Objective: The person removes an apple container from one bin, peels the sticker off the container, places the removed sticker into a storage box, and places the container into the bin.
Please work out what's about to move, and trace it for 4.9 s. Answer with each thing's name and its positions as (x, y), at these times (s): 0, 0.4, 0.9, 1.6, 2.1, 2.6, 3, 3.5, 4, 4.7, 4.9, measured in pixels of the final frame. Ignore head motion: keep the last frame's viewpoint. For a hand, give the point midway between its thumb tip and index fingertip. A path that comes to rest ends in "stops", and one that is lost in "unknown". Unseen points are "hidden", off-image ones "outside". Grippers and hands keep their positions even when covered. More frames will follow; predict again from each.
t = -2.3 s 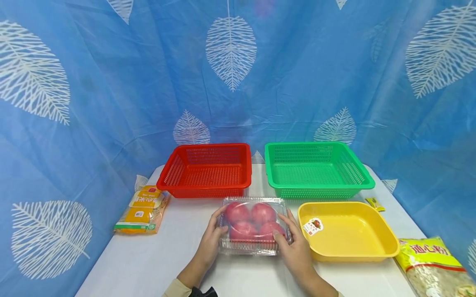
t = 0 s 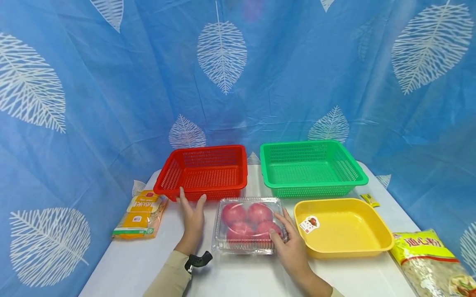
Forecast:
left hand: (193, 192) (190, 189) (183, 187) (178, 183) stops

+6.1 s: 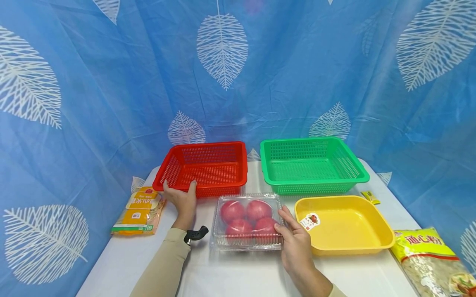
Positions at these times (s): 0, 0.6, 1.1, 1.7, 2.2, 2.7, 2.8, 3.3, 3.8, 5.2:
clear plastic container of red apples: (248, 223) (248, 224) (249, 223) (249, 223) (247, 219) (247, 213) (247, 211) (246, 204) (246, 196) (251, 171)

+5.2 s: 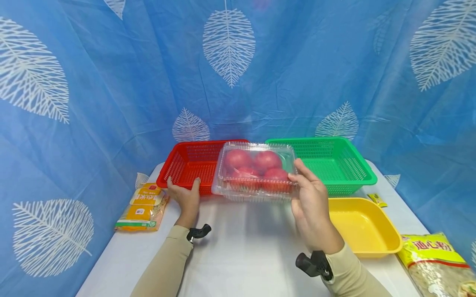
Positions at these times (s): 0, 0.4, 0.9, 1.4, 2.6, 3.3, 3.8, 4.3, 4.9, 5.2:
clear plastic container of red apples: (255, 171) (254, 170) (253, 168) (252, 165) (247, 163) (246, 163) (243, 163) (240, 163) (236, 164) (235, 164)
right hand: (297, 167) (295, 165) (292, 161) (289, 158) (283, 155) (281, 154) (277, 154) (274, 154) (269, 155) (266, 155)

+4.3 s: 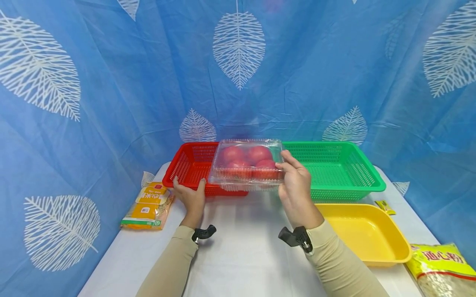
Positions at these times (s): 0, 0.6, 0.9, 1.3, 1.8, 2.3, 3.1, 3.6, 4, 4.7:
clear plastic container of red apples: (247, 165) (243, 166) (242, 166) (241, 166) (240, 167) (238, 166) (235, 165) (233, 165) (233, 164) (229, 163)
right hand: (282, 157) (276, 158) (274, 158) (273, 158) (271, 160) (269, 160) (265, 158) (263, 157) (262, 156) (259, 155)

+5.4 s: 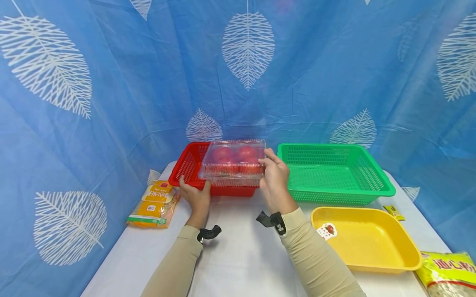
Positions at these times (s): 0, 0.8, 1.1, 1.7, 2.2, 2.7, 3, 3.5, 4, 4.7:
clear plastic container of red apples: (234, 163) (233, 161) (232, 161) (232, 158) (231, 157) (229, 156) stops
right hand: (264, 154) (263, 153) (262, 152) (261, 149) (259, 148) (258, 147) stops

